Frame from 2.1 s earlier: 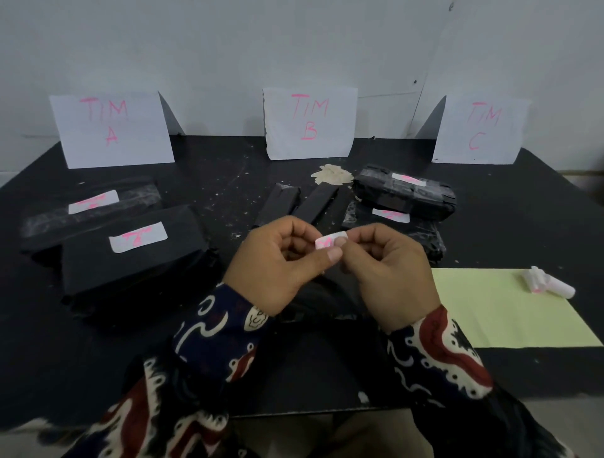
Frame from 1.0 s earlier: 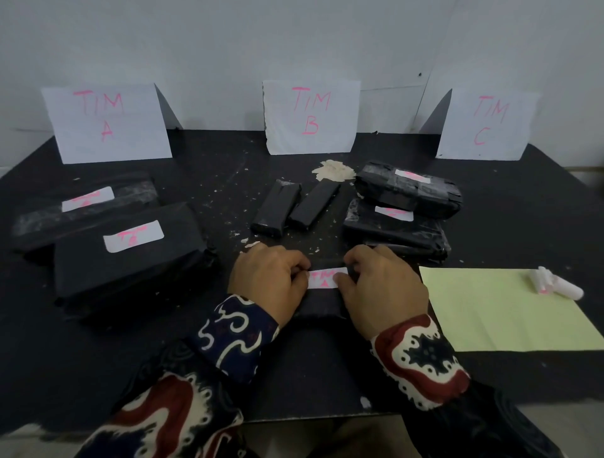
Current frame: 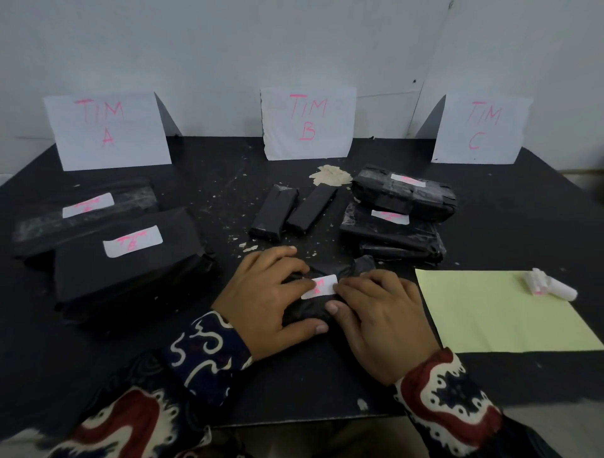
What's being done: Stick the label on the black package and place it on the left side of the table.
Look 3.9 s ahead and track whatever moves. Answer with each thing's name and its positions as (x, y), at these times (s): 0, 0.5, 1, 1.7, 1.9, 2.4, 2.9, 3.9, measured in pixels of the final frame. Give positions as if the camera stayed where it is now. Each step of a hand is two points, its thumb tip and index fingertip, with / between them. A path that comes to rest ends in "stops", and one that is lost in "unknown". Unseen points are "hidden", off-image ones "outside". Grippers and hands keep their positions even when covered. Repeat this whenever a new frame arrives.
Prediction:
white label marked TIM A: (320, 286) (320, 285) (317, 287) (316, 286) (314, 286) (313, 285) (244, 243) (140, 228)
flat black plastic-wrapped package: (321, 295) (321, 295) (321, 295) (321, 295) (321, 295) (316, 290) (246, 250) (143, 237)
left hand: (325, 322)/(312, 285) (313, 332)/(307, 273) (307, 326)/(302, 296) (305, 327)/(305, 299) (306, 324)/(305, 296) (293, 319)/(277, 285) (192, 268)/(190, 234) (236, 266)/(235, 243)
right hand: (334, 300)/(338, 293) (333, 289)/(331, 267) (332, 281)/(336, 284) (333, 287)/(334, 279) (324, 290)/(326, 282) (339, 321)/(353, 297) (275, 284)/(288, 257) (290, 230)/(288, 213)

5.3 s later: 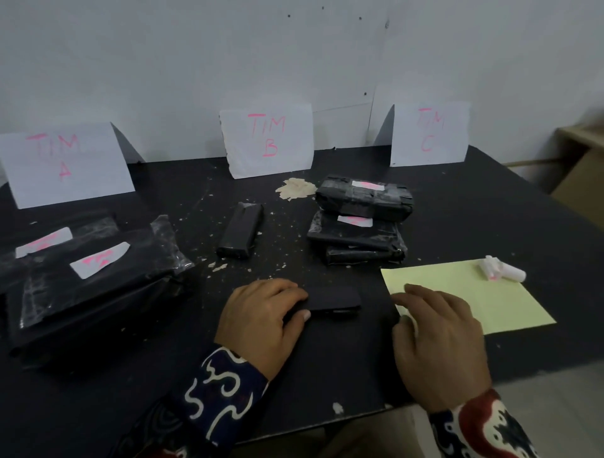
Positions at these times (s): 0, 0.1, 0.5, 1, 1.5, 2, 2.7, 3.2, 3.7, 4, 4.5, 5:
slim black package: (307, 301) (312, 300) (365, 292) stops
white label marked TIM B: (512, 272) (512, 272) (512, 272) (507, 272) (497, 262) (462, 284) (452, 289) (443, 280) (424, 281) (421, 280) (415, 280) (407, 276)
white label with pink writing: (491, 267) (491, 267) (491, 267) (485, 268) (517, 267) (477, 283) (488, 284) (466, 293) (466, 297) (459, 296) (464, 295) (453, 298)
left hand: (306, 311)/(305, 298) (308, 312)/(305, 297) (357, 311)/(353, 287) (446, 325)/(441, 308) (448, 322)/(440, 311) (437, 293)/(448, 261) (452, 288)/(437, 296) (442, 289)/(428, 285) (426, 288)/(414, 285) (423, 286)/(411, 283) (419, 285)/(406, 283) (413, 278)/(400, 280)
right hand: (402, 319)/(395, 302) (412, 333)/(405, 314) (418, 326)/(407, 315) (509, 281)/(507, 261) (517, 260)/(521, 268) (473, 284)/(476, 286) (482, 285)/(489, 285) (457, 297)/(459, 287) (459, 297)/(473, 297) (471, 298)/(461, 288) (470, 303)/(477, 297) (467, 287)/(468, 274)

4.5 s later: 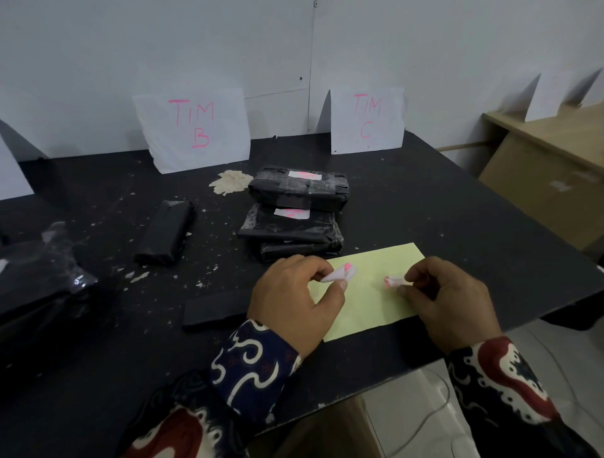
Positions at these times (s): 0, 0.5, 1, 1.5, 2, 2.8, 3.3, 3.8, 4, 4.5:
white label marked TIM B: (340, 274) (329, 272) (296, 288) (236, 288) (216, 292) (211, 270) (220, 273) (231, 296) (232, 299) (234, 300)
left hand: (346, 278)/(336, 276) (337, 272)/(329, 274) (283, 284)/(301, 292) (224, 280)/(233, 274) (214, 277)/(197, 212) (203, 271)/(207, 235) (225, 272)/(212, 251) (216, 285)/(214, 265) (218, 287)/(216, 266) (203, 311)/(211, 295)
right hand: (400, 289)/(406, 282) (394, 274)/(394, 262) (298, 292)/(304, 275) (258, 280)/(254, 277) (227, 288)/(235, 247) (229, 253)/(233, 252) (243, 264)/(237, 248) (248, 290)/(246, 267) (247, 286)/(243, 276) (276, 313)/(277, 288)

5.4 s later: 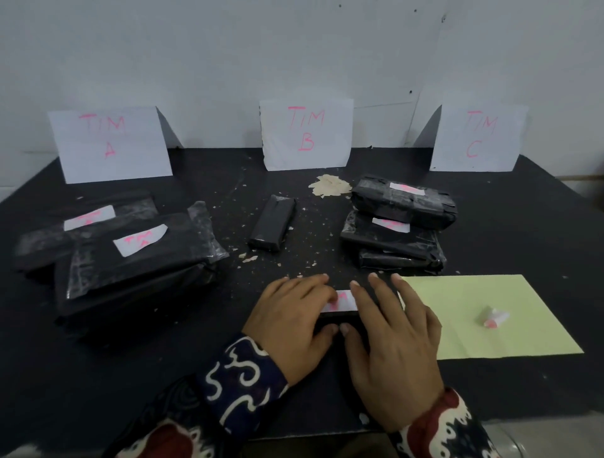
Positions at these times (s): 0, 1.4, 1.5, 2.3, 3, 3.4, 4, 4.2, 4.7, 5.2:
slim black package: (336, 308) (232, 300) (233, 300) (228, 303) stops
slim black package: (273, 223) (276, 216) (276, 217) (342, 316) stops
white label marked TIM B: (340, 300) (238, 293) (237, 293) (230, 295) stops
white label with pink writing: (495, 318) (495, 318) (495, 318) (495, 318) (495, 315) (495, 314) (503, 308) (472, 309) (361, 307) (339, 314)
left hand: (338, 326)/(340, 296) (236, 315)/(228, 301) (237, 316)/(229, 301) (327, 330)/(326, 304) (407, 355)/(408, 333) (464, 371)/(457, 364) (468, 372)/(462, 355) (451, 335)/(444, 320) (350, 304)/(358, 299) (325, 287)/(326, 257)
right hand: (350, 325)/(356, 288) (259, 234)/(284, 223) (267, 236)/(289, 221) (372, 340)/(362, 302) (504, 309)/(499, 299) (488, 317)/(509, 305) (498, 311)/(496, 310) (469, 320)/(466, 317) (358, 330)/(360, 290) (338, 337)/(346, 303)

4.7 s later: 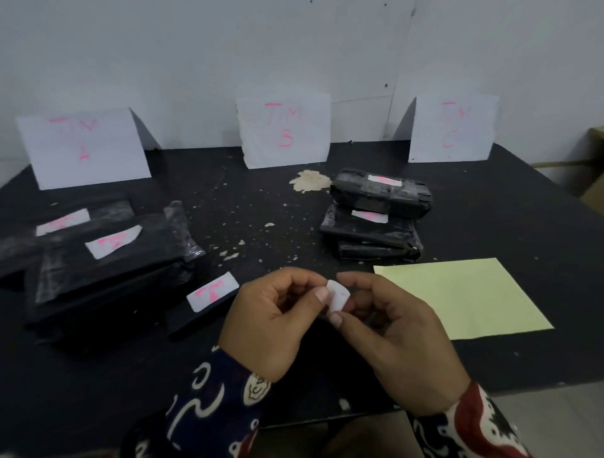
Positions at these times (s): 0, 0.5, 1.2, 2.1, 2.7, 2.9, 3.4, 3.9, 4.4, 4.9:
white label with pink writing: (337, 296) (316, 303) (334, 287) (334, 297) (325, 266) (320, 287) (321, 301) (320, 302) (321, 301) (324, 291)
left hand: (325, 292)/(332, 287) (300, 277)/(301, 248) (325, 273)/(312, 255) (335, 304)/(328, 307) (309, 258)/(285, 220) (309, 267)/(293, 240) (311, 289)/(302, 261) (303, 330)/(311, 294) (305, 338)/(307, 297) (297, 325)/(309, 300)
right hand: (334, 317)/(334, 278) (314, 325)/(319, 291) (321, 321)/(326, 269) (346, 288)/(340, 285) (342, 261)/(343, 253) (335, 276)/(336, 275) (331, 299)/(337, 286) (327, 323)/(329, 292) (316, 327)/(336, 290) (327, 320)/(350, 292)

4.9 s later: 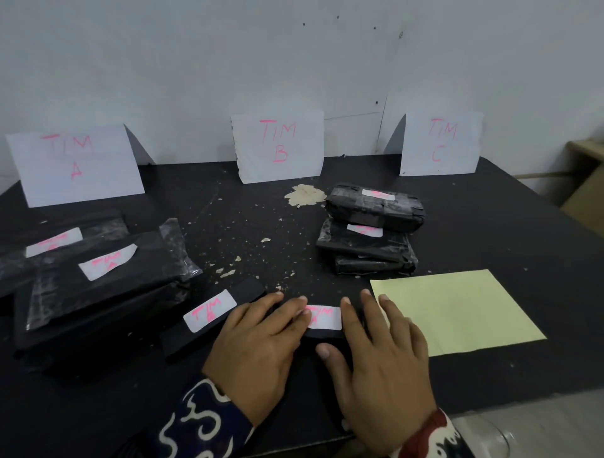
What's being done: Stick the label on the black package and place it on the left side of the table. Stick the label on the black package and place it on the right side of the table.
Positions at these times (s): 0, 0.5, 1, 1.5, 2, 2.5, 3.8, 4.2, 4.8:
thick black taped package labeled TIM C: (375, 208) (375, 208) (375, 208) (377, 204) (397, 189) (430, 194) (411, 213) (410, 216) (403, 222)
left hand: (296, 344)/(307, 317) (303, 330)/(307, 304) (336, 298)/(329, 283) (333, 296)/(330, 282) (353, 221)/(344, 203) (388, 206)/(385, 204) (400, 178)/(365, 193) (402, 186)/(362, 194) (392, 216)/(356, 175)
right hand: (327, 338)/(348, 308) (399, 318)/(402, 327) (414, 228)/(420, 218) (412, 207)/(417, 207) (439, 212)/(449, 195) (472, 211)/(490, 185) (434, 194)/(474, 183) (444, 193)/(467, 192) (433, 207)/(473, 181)

